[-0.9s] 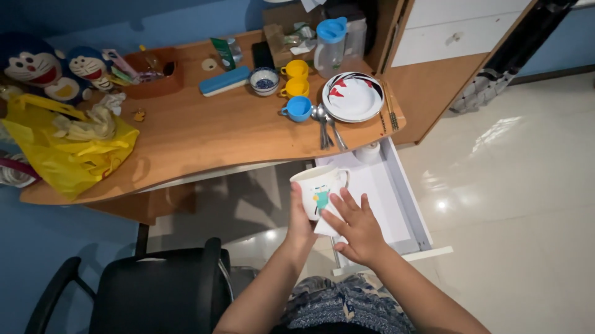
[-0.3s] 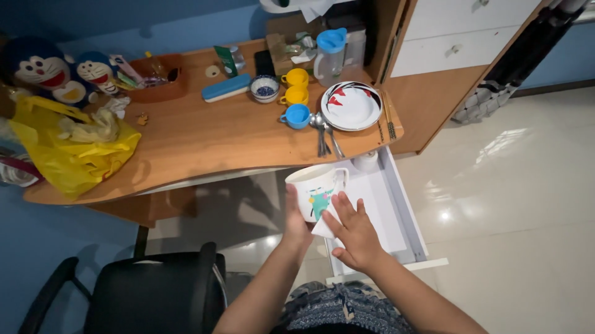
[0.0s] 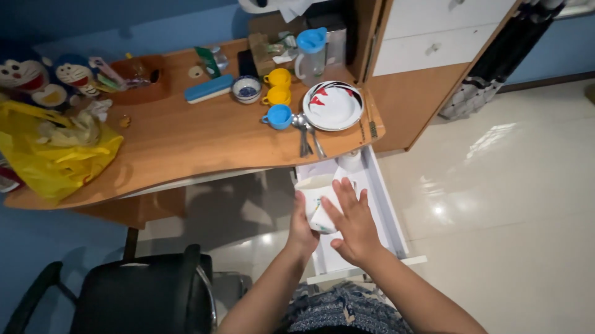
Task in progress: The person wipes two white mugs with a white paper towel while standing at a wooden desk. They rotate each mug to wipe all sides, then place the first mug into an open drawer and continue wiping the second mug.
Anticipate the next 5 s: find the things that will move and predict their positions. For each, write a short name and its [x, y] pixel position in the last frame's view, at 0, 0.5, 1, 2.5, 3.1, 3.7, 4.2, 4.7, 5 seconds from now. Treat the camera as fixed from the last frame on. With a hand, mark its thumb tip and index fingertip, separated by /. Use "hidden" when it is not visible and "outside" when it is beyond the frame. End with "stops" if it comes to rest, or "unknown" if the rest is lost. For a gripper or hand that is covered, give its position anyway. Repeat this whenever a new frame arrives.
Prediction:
white mug with green cartoon print: [319, 203] [369, 210] [395, 208] [326, 202] [310, 198] [335, 197] [370, 198] [402, 205] [387, 194]
white paper towel: [329, 202] [390, 211] [420, 227] [337, 232] [313, 225] [344, 225] [386, 216] [426, 199] [419, 218]
left hand: [292, 192]/[319, 188] [342, 199]/[361, 191] [363, 200]/[384, 194] [300, 197]/[322, 191] [277, 189]/[309, 185] [304, 189]/[330, 184] [340, 187]/[365, 185] [370, 191]/[393, 184] [356, 191]/[378, 182]
right hand: [330, 250]/[321, 198] [396, 247]/[380, 199] [431, 257]/[409, 212] [343, 268]/[332, 219] [314, 263]/[307, 213] [351, 259]/[339, 212] [397, 258]/[379, 207] [438, 240]/[414, 191] [431, 251]/[406, 213]

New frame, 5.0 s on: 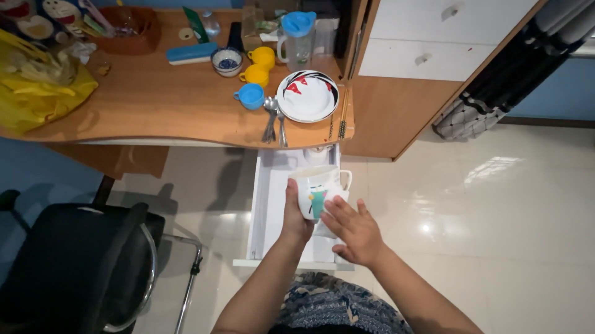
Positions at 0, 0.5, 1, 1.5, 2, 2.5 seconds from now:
white mug with green cartoon print: [316, 192] [322, 196] [322, 206] [286, 188] [245, 177] [239, 171]
white paper towel: [331, 221] [323, 208] [333, 197] [296, 198] [249, 206] [219, 197]
left hand: [284, 182]/[311, 178] [287, 185]/[316, 180] [294, 186]/[319, 184] [257, 176]/[283, 171] [215, 164]/[250, 161] [212, 157]/[244, 160]
right hand: [332, 255]/[320, 213] [326, 257]/[312, 206] [338, 240]/[330, 184] [296, 226]/[294, 184] [247, 231]/[248, 193] [213, 225]/[219, 186]

